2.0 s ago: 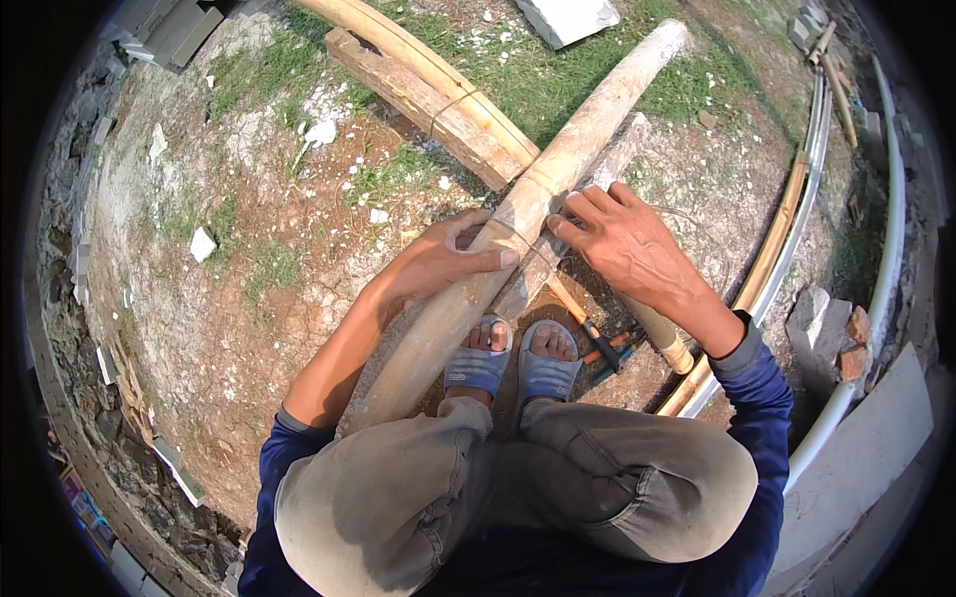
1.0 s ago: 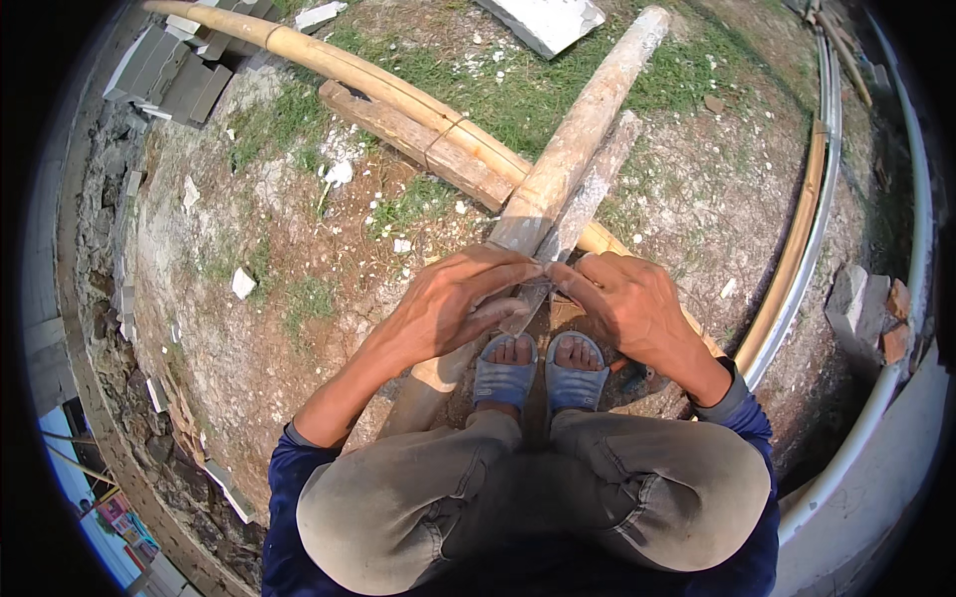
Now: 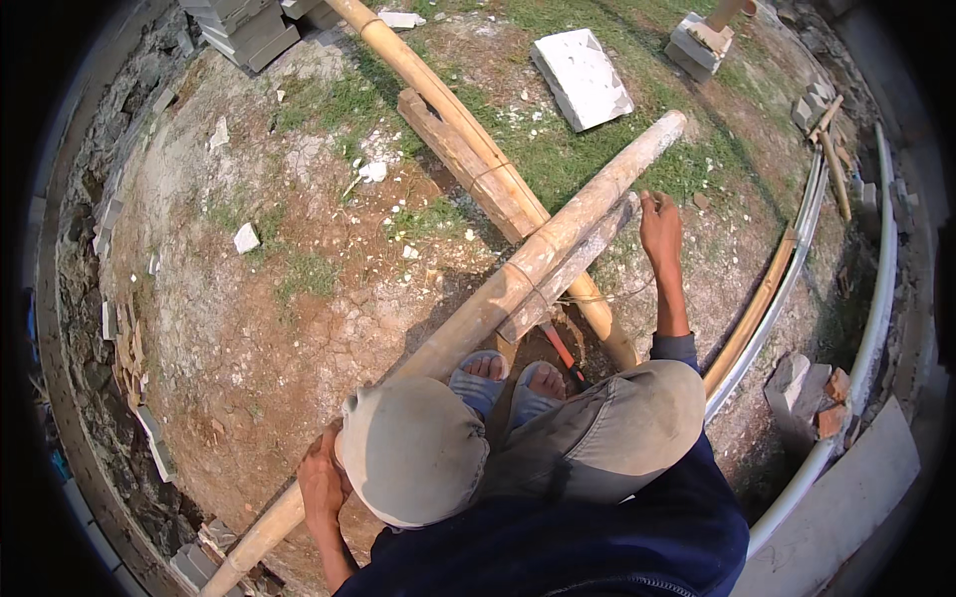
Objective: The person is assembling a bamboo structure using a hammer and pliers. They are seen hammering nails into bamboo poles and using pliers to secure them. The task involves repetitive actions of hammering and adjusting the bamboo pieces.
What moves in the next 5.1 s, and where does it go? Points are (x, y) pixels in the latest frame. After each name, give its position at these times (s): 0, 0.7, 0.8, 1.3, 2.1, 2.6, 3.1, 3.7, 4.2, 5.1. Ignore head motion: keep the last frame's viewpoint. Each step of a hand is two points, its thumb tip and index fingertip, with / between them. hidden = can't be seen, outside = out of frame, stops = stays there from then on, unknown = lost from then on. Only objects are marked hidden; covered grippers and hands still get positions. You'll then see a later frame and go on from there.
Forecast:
thick bamboo pole with wooden batten tied on: (456, 340) (351, 440) (350, 455) (444, 358) (464, 341) (471, 348) (462, 337) (455, 382) (456, 378) (475, 359)
thin piece of tie wire: (633, 288) hidden hidden hidden (629, 300) (593, 311) (526, 336) (547, 323) (519, 343) (623, 292)
thin loop of tie wire: (529, 284) (529, 284) (529, 284) (529, 284) hidden hidden hidden (455, 359) stops
left hand: (346, 464)/(335, 430) (333, 483)/(321, 450) (327, 498)/(311, 467) (333, 429)/(299, 380) (468, 390)/(456, 339) (528, 320)/(506, 295) (511, 327)/(467, 270) (498, 294)/(499, 281) (507, 320)/(483, 267) (528, 220)/(514, 234)
right hand: (644, 189)/(656, 192) (607, 183)/(617, 187) (596, 199)/(605, 202) (588, 330)/(606, 319) (623, 300)/(638, 279) (598, 299)/(597, 309) (540, 283)/(533, 284) (551, 270)/(546, 268) (549, 266)/(538, 267) (646, 220)/(632, 227)

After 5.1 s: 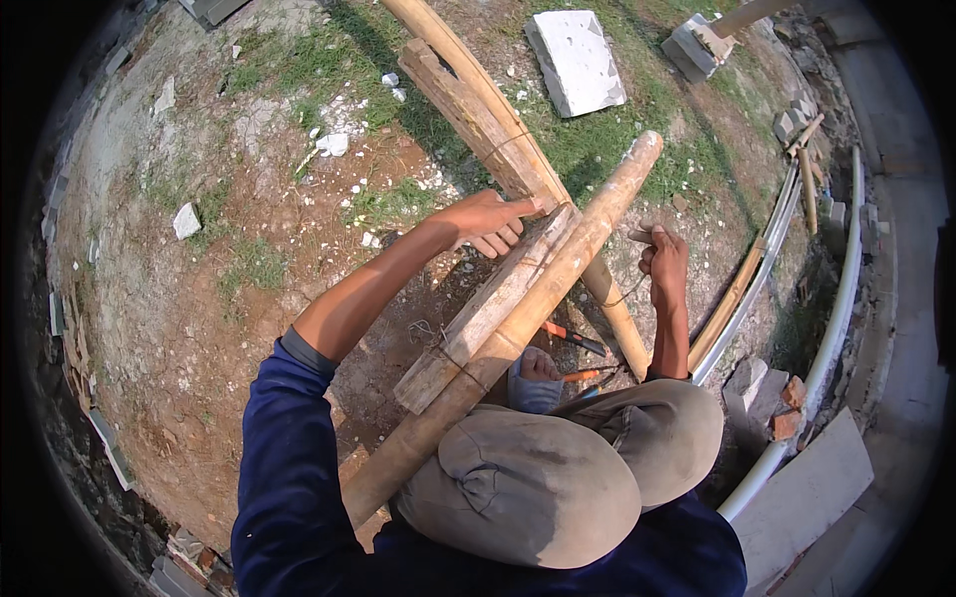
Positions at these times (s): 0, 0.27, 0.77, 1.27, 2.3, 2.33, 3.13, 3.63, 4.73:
thick bamboo pole with wooden batten tied on: (471, 381) (471, 381) (471, 381) (471, 381) (486, 352) (484, 352) (481, 353) (474, 362) (476, 362)
thin piece of tie wire: (624, 291) (620, 200) (594, 285) (597, 268) (604, 238) (602, 238) (610, 244) (611, 237) (612, 225)
left hand: (542, 207)/(515, 217) (627, 181)/(617, 192) (584, 143)/(553, 148) (558, 189)/(544, 182) (597, 225)/(608, 197) (594, 226)/(605, 196) (595, 247)/(611, 205) (595, 238)/(608, 203) (601, 243)/(605, 225)
right hand: (657, 222)/(641, 225) (623, 214)/(612, 226) (624, 387)/(614, 392) (527, 254)/(538, 239) (606, 243)/(613, 223) (608, 243)/(615, 222) (606, 246)/(620, 235) (616, 243)/(619, 235) (627, 241)/(620, 221)

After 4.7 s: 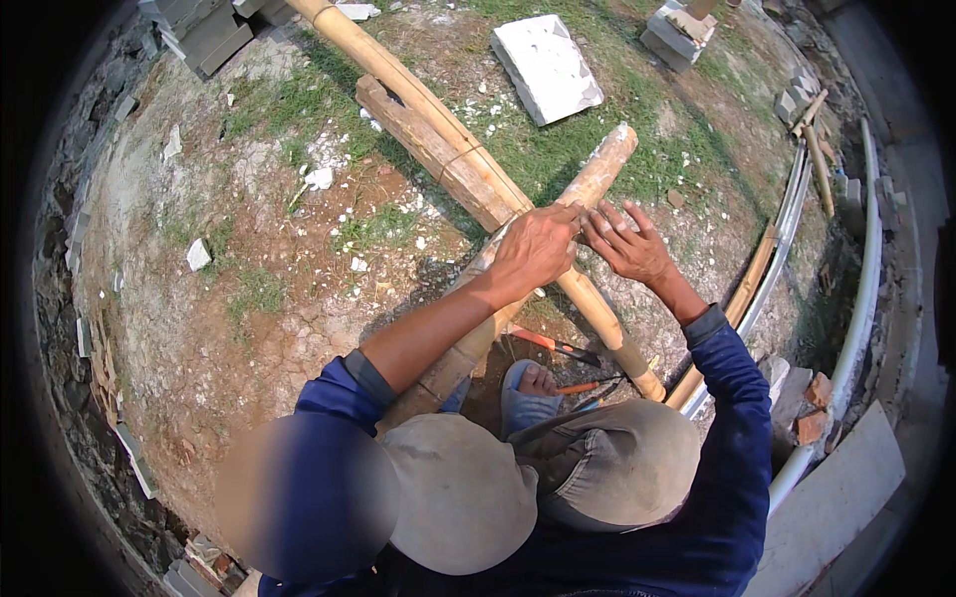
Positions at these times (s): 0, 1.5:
thick bamboo pole with wooden batten tied on: (448, 373) (495, 344)
thin piece of tie wire: (580, 227) (559, 218)
left hand: (571, 247)/(574, 228) (556, 238)/(557, 193)
right hand: (600, 242)/(589, 222) (572, 410)/(578, 381)

